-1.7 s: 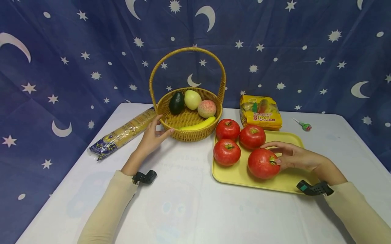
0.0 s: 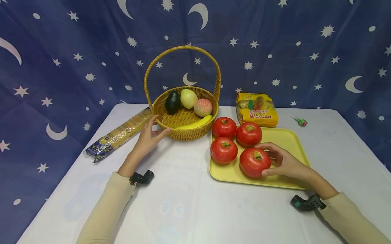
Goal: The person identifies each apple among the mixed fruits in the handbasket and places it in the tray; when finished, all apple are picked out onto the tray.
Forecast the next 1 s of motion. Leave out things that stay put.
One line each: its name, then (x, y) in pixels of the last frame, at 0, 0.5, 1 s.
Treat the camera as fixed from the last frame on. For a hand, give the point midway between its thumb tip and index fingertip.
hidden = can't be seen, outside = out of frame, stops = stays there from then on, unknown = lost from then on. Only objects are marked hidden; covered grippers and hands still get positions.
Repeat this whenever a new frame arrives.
large red apple: (255, 163) (254, 157) (253, 155)

